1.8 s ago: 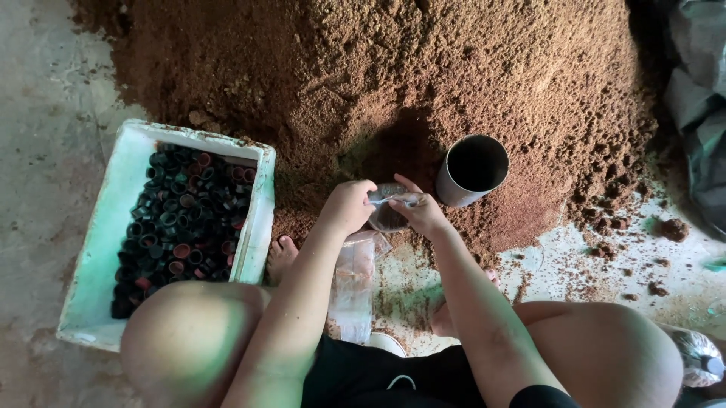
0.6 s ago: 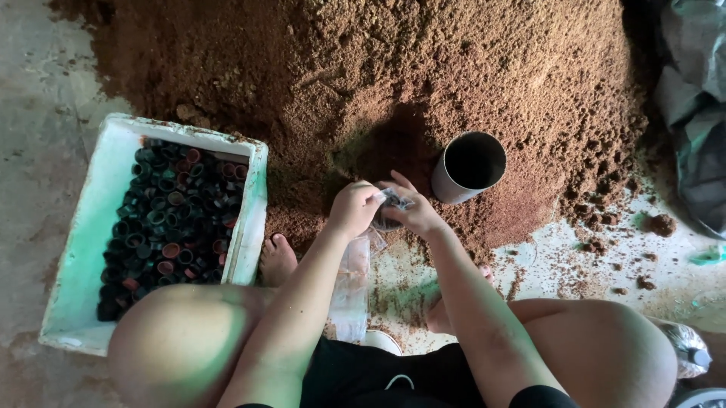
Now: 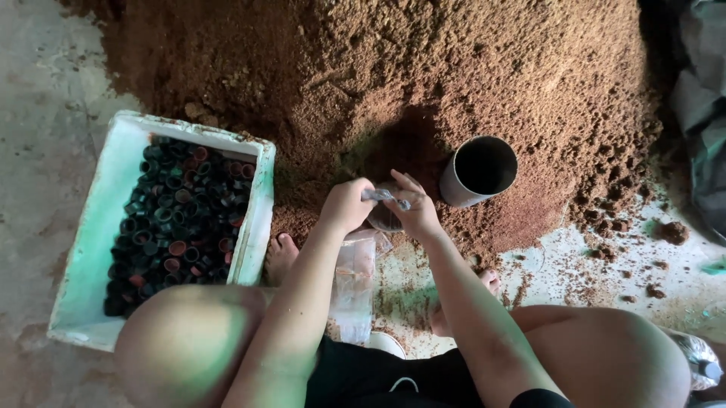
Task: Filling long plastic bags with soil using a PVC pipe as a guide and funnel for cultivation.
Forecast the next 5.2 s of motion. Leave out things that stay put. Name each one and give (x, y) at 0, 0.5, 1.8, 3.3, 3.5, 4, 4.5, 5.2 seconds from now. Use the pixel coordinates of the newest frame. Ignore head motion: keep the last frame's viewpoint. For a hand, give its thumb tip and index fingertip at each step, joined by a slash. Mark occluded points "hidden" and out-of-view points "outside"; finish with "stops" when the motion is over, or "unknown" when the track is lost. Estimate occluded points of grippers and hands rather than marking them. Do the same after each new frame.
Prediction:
clear plastic bag filled with soil: (385, 210) (388, 209) (389, 190) (399, 204) (396, 202) (395, 205) (398, 206) (405, 204)
left hand: (371, 203)/(373, 195) (380, 198)/(385, 201) (354, 187)/(358, 192) (392, 190)/(392, 187) (389, 191)/(394, 187) (380, 204)/(401, 196) (379, 202)/(381, 208) (380, 198)/(375, 207)
right hand: (383, 202)/(384, 195) (392, 209)/(383, 187) (405, 161)/(404, 151) (410, 209)/(412, 187) (400, 220)/(413, 187) (402, 209)/(403, 204) (416, 228)/(417, 208) (434, 214)/(434, 213)

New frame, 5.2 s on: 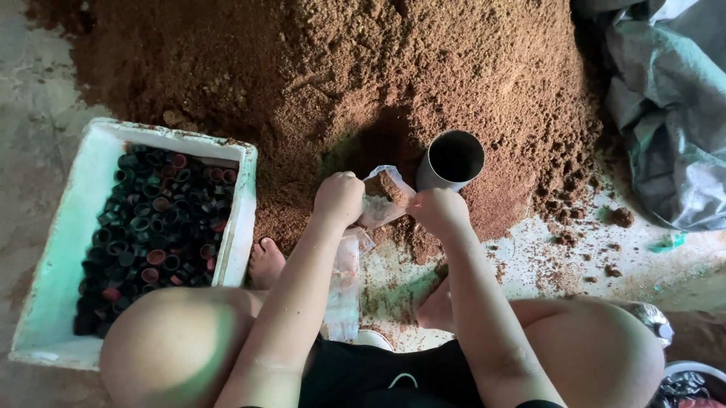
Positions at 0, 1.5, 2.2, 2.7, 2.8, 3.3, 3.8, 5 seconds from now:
left hand: (360, 195)/(355, 204) (370, 212)/(376, 189) (366, 212)/(366, 202) (372, 202)/(366, 204) (374, 202)/(367, 203) (361, 202)/(360, 203) (375, 203)/(367, 210) (382, 211)/(379, 217)
right hand: (412, 208)/(412, 207) (368, 218)/(373, 187) (374, 206)/(370, 184) (368, 220)/(366, 182) (365, 216)/(366, 181) (371, 204)/(367, 191) (364, 215)/(363, 184) (372, 204)/(363, 194)

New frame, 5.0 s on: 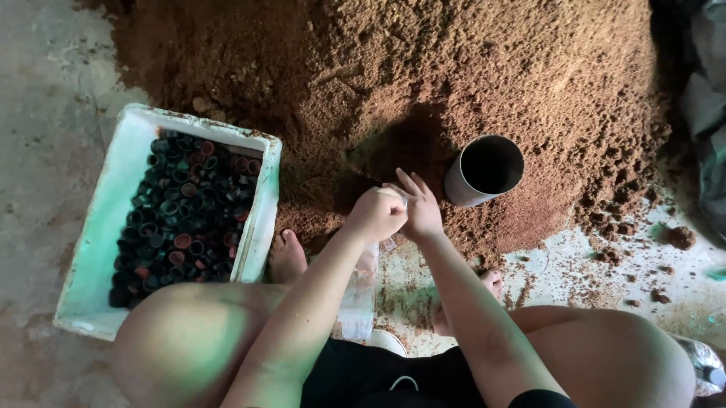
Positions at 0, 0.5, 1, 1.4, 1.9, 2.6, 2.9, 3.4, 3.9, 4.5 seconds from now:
clear plastic bag filled with soil: (392, 206) (390, 205) (386, 208) (391, 205) (400, 187) (394, 197) (401, 202) (412, 198) stops
left hand: (403, 213)/(400, 218) (364, 193)/(365, 193) (374, 200)/(378, 202) (379, 212)/(383, 196) (364, 193)/(370, 185) (385, 209)/(392, 185) (393, 204)/(393, 201) (407, 204)/(410, 191) (387, 213)/(385, 206) (399, 220)/(389, 200)
right hand: (395, 205)/(386, 194) (400, 190)/(396, 179) (393, 191)/(392, 180) (400, 188)/(400, 184) (420, 156)/(424, 149) (392, 187)/(407, 183) (403, 207)/(412, 183) (426, 195)/(431, 173) (442, 224)/(423, 200) (439, 211)/(436, 207)

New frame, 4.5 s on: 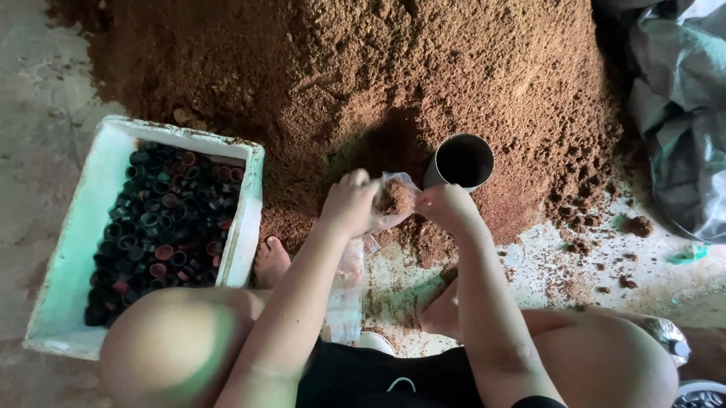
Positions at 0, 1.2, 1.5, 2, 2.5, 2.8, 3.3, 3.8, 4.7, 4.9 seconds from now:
clear plastic bag filled with soil: (391, 202) (383, 211) stops
left hand: (381, 220)/(371, 201) (393, 214)/(384, 215) (379, 222)/(374, 192) (377, 212)/(372, 219) (381, 211)/(382, 211) (370, 225)/(379, 191) (370, 219)/(367, 220) (373, 215)/(371, 221) (379, 207)/(379, 209) (376, 220)/(379, 200)
right hand: (419, 210)/(416, 207) (373, 234)/(374, 198) (371, 231)/(377, 187) (368, 231)/(376, 183) (387, 227)/(375, 211) (367, 230)/(371, 192) (367, 236)/(372, 189) (370, 235)/(376, 185) (367, 227)/(369, 196) (366, 226)/(372, 200)

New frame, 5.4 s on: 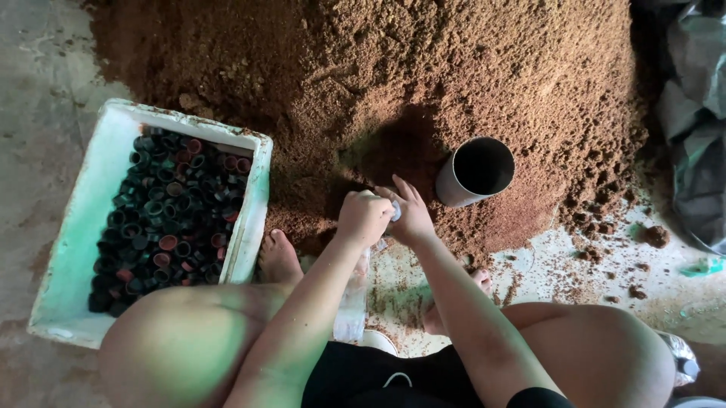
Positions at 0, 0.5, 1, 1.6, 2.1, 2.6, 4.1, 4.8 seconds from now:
clear plastic bag filled with soil: (389, 212) (386, 213) (391, 188) (381, 200) (390, 196) (381, 209) stops
left hand: (390, 208)/(383, 218) (384, 203)/(388, 203) (358, 195)/(358, 194) (362, 173)/(369, 192) (366, 186)/(366, 183) (277, 165)/(289, 161) (195, 256)/(193, 248) (180, 260)/(183, 254)
right hand: (374, 222)/(375, 188) (386, 211)/(376, 193) (397, 166)/(392, 161) (382, 186)/(392, 182) (393, 175)/(400, 172) (284, 162)/(284, 157) (196, 236)/(208, 233) (191, 236)/(190, 223)

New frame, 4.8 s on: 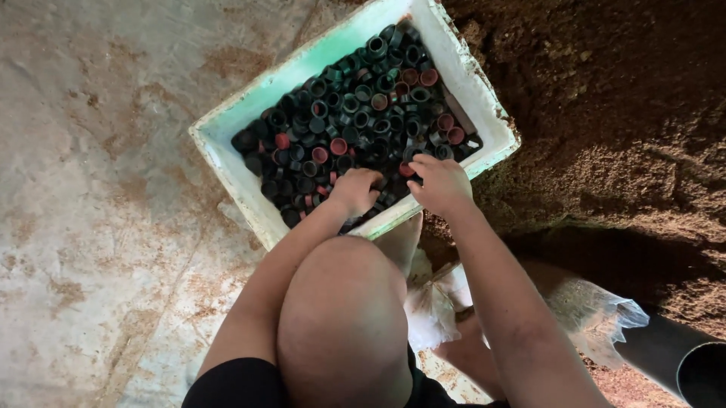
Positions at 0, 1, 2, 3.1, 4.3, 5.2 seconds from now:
clear plastic bag filled with soil: (581, 312) (581, 312) (581, 312) (581, 312) (586, 333) (577, 321)
black plastic cap: hidden (434, 183) outside outside hidden hidden
black plastic neck ring: hidden (481, 175) outside outside hidden (606, 373)
left hand: (378, 192)/(379, 184) (425, 184)/(423, 179) outside outside (633, 372)/(623, 368) (595, 383)/(638, 335)
right hand: (410, 184)/(413, 166) (472, 189)/(489, 164) outside outside (597, 383)/(645, 365) (624, 367)/(611, 356)

